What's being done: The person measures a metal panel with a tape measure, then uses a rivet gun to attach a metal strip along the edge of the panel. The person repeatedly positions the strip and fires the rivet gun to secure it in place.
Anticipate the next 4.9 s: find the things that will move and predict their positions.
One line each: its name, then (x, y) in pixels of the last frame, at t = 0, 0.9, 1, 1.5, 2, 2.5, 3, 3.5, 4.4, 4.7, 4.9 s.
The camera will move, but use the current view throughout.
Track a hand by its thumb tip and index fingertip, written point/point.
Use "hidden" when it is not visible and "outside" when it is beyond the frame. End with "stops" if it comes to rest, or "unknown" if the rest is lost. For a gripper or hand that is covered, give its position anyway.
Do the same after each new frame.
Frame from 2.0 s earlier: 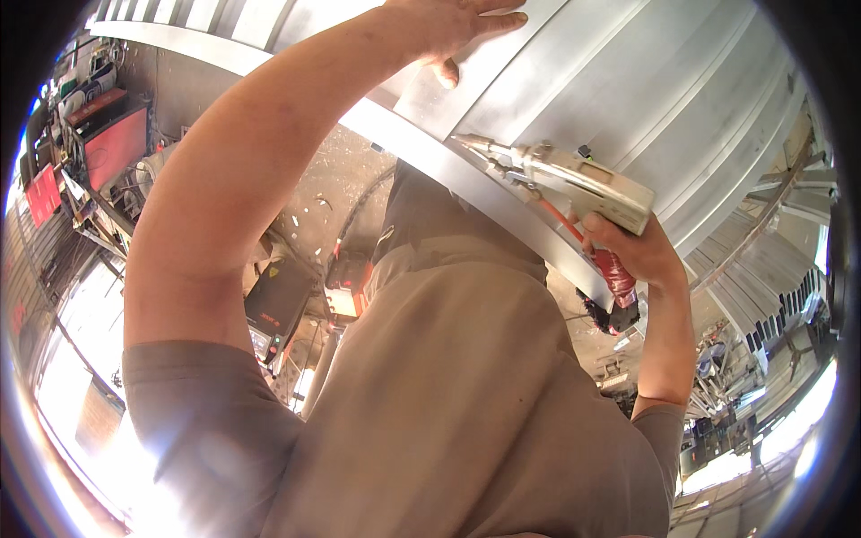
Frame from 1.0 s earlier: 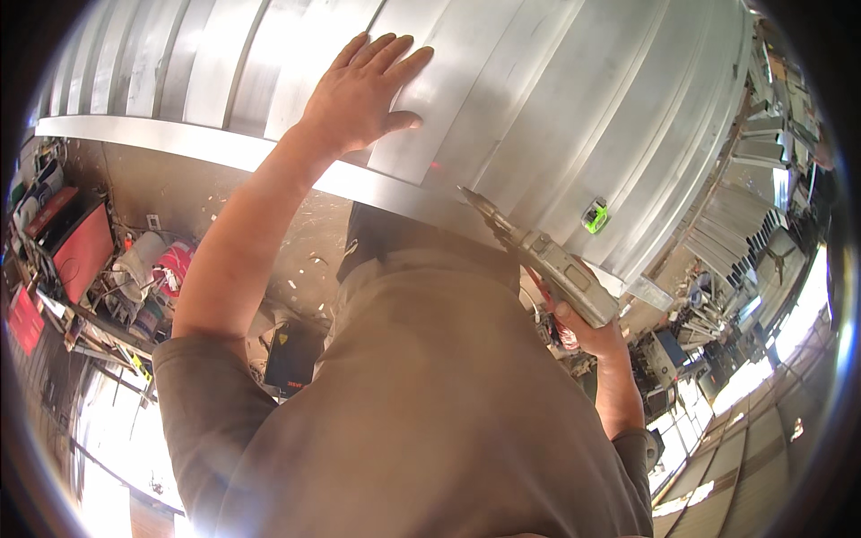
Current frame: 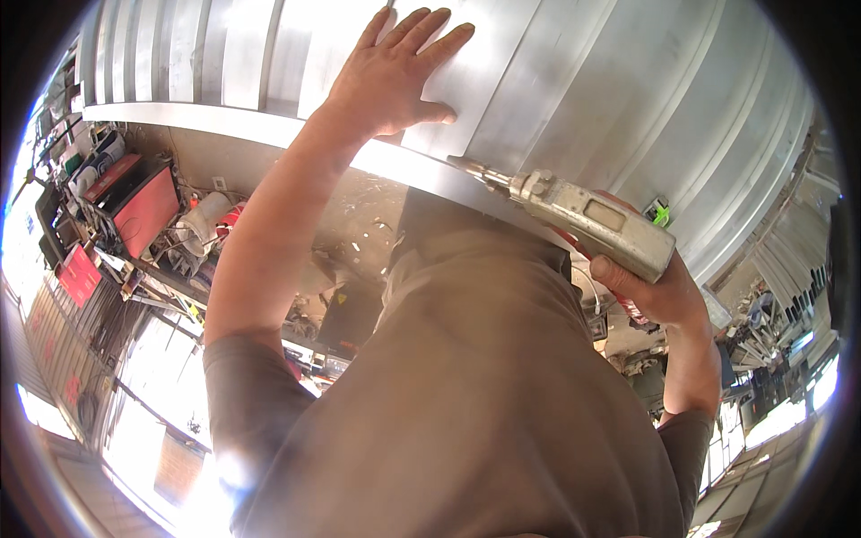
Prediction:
silver handheld laser welding gun: (589, 221) (549, 152) (548, 151) (538, 149) (538, 150) (541, 151) (548, 156) (555, 161) (568, 169) (572, 171) (575, 172)
right hand: (591, 262)/(588, 200) (543, 188)/(538, 165) (546, 187)/(539, 166) (535, 186)/(529, 164) (534, 189)/(529, 163) (535, 190)/(531, 164) (545, 195)/(542, 172) (551, 200)/(546, 170) (567, 209)/(561, 180) (570, 212)/(566, 188) (572, 212)/(569, 190)

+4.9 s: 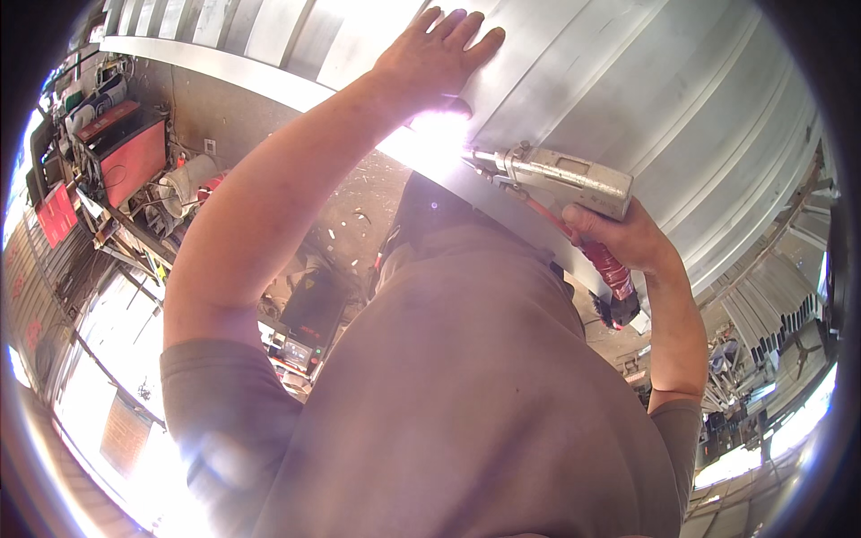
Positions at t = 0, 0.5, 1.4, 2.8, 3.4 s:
silver handheld laser welding gun: (570, 179) (574, 184) (582, 197) (593, 223) (538, 181)
left hand: (464, 98)/(500, 32) (462, 97)/(498, 31) (468, 98)/(496, 27) (315, 65)/(302, 45) (358, 20)/outside
right hand: (563, 212)/(561, 196) (569, 218)/(568, 199) (580, 229)/(577, 203) (591, 268)/(590, 227) (530, 226)/(540, 181)

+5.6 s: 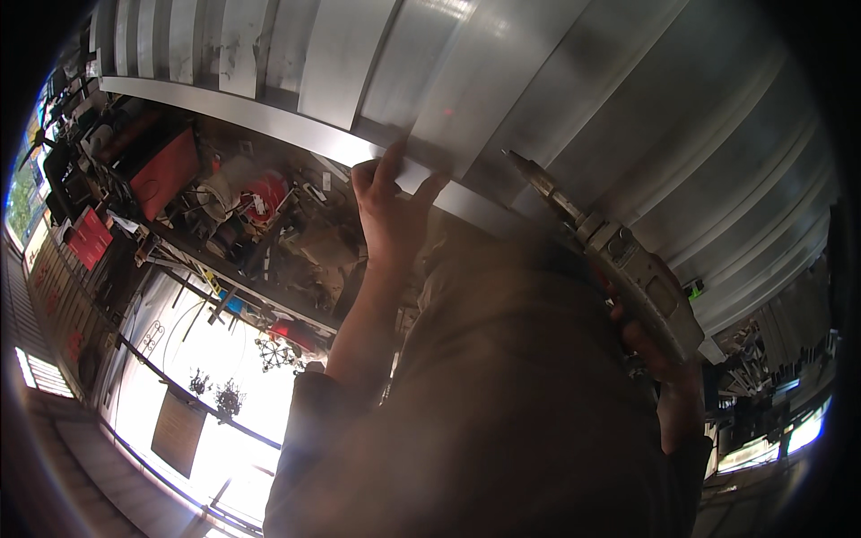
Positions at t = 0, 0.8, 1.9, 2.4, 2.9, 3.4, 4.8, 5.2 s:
silver handheld laser welding gun: (638, 276) (645, 282) (639, 276) (617, 249) (555, 187) (546, 183) (553, 192) (561, 197)
left hand: (441, 180)/(398, 143) (474, 177)/(400, 128) (467, 174)/(406, 130) (474, 92)/(481, 2) (515, 110)/(549, 2) (508, 109)/(539, 6) (516, 108)/outside (518, 108)/(546, 3)
right hand: (626, 333)/(638, 255) (629, 330)/(637, 266) (623, 327)/(636, 257) (611, 301)/(615, 245) (547, 228)/(544, 205) (538, 230)/(533, 201) (544, 243)/(545, 205) (553, 248)/(553, 210)

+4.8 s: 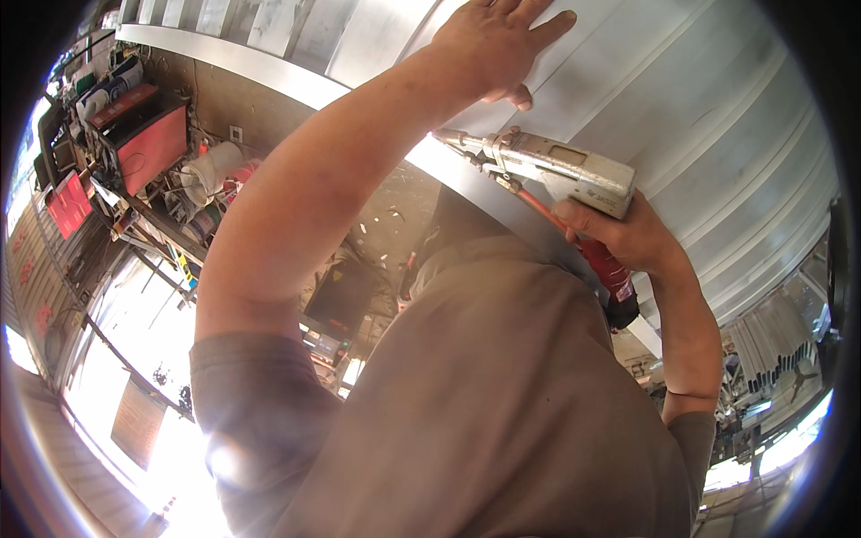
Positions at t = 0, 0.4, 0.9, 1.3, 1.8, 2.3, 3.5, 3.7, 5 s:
silver handheld laser welding gun: (565, 169) (571, 174) (577, 179) (582, 186) (586, 193) (592, 199) (594, 228) (593, 226) (578, 233)
left hand: (534, 97)/(574, 9) (536, 97)/(573, 12) (537, 96)/(572, 14) (539, 93)/(573, 15) (539, 91)/(570, 15) (542, 89)/(572, 16) outside (185, 91)/(188, 85) (332, 12)/outside
right hand: (558, 211)/(554, 185) (566, 216)/(561, 190) (571, 220)/(567, 194) (577, 225)/(571, 201) (582, 230)/(578, 211) (585, 235)/(580, 208) (587, 266)/(583, 221) (589, 264)/(583, 218) (569, 273)/(583, 213)

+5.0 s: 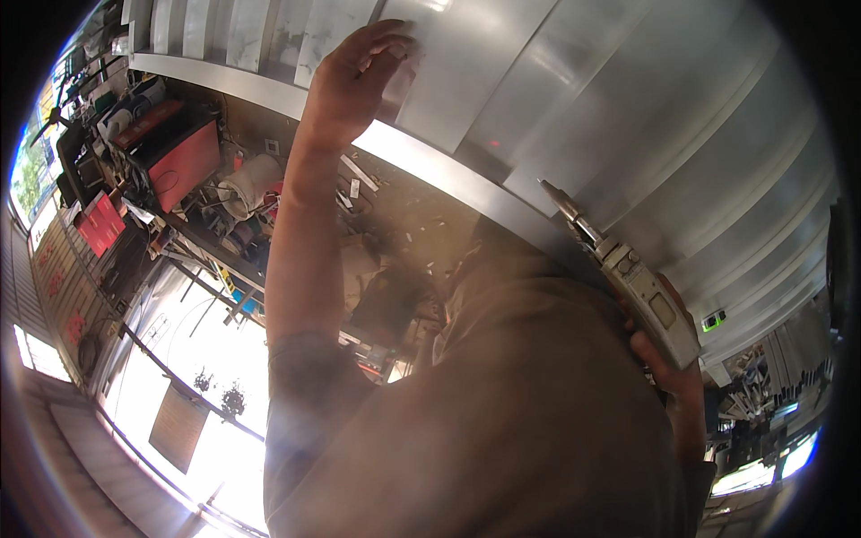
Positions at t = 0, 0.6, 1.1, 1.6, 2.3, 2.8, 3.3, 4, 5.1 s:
silver handheld laser welding gun: (643, 299) (645, 282) (656, 281) (659, 282) (672, 270) (573, 153) (539, 140) (532, 140) (541, 148)
left hand: (398, 53)/(402, 30) (458, 165)/(359, 107) (464, 152)/(388, 109) (462, 155)/(390, 110) (475, 41)/outside (500, 59)/outside stops
right hand: (634, 340)/(647, 275) (629, 333)/(648, 261) (641, 326)/(653, 266) (642, 334)/(659, 263) (663, 339)/(669, 295) (564, 198)/(555, 175) (534, 172)/(526, 172) (522, 178)/(510, 149) (537, 195)/(532, 173)

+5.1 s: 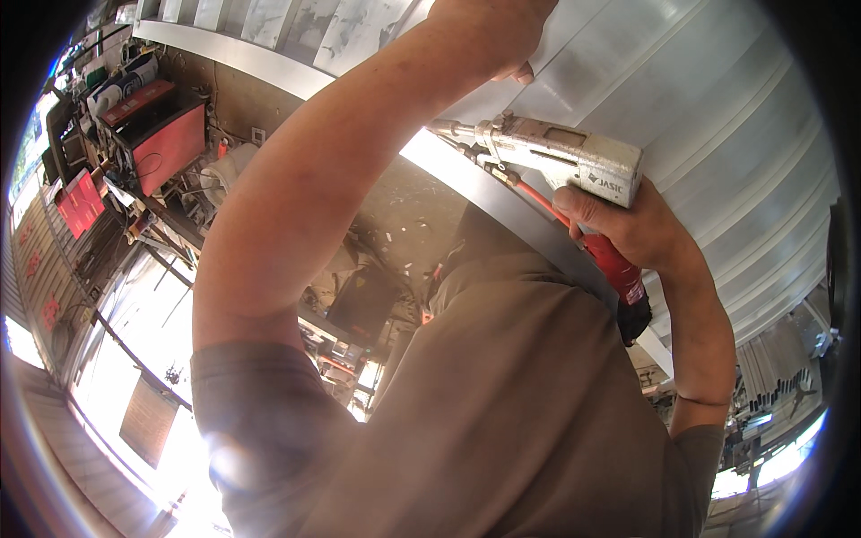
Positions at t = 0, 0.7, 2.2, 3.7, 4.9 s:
silver handheld laser welding gun: (562, 155) (572, 162) (599, 192) (601, 209) (566, 148)
right hand: (558, 197)/(549, 177) (568, 203)/(560, 183) (590, 233)/(589, 212) (594, 248)/(593, 223) (555, 191)/(549, 154)

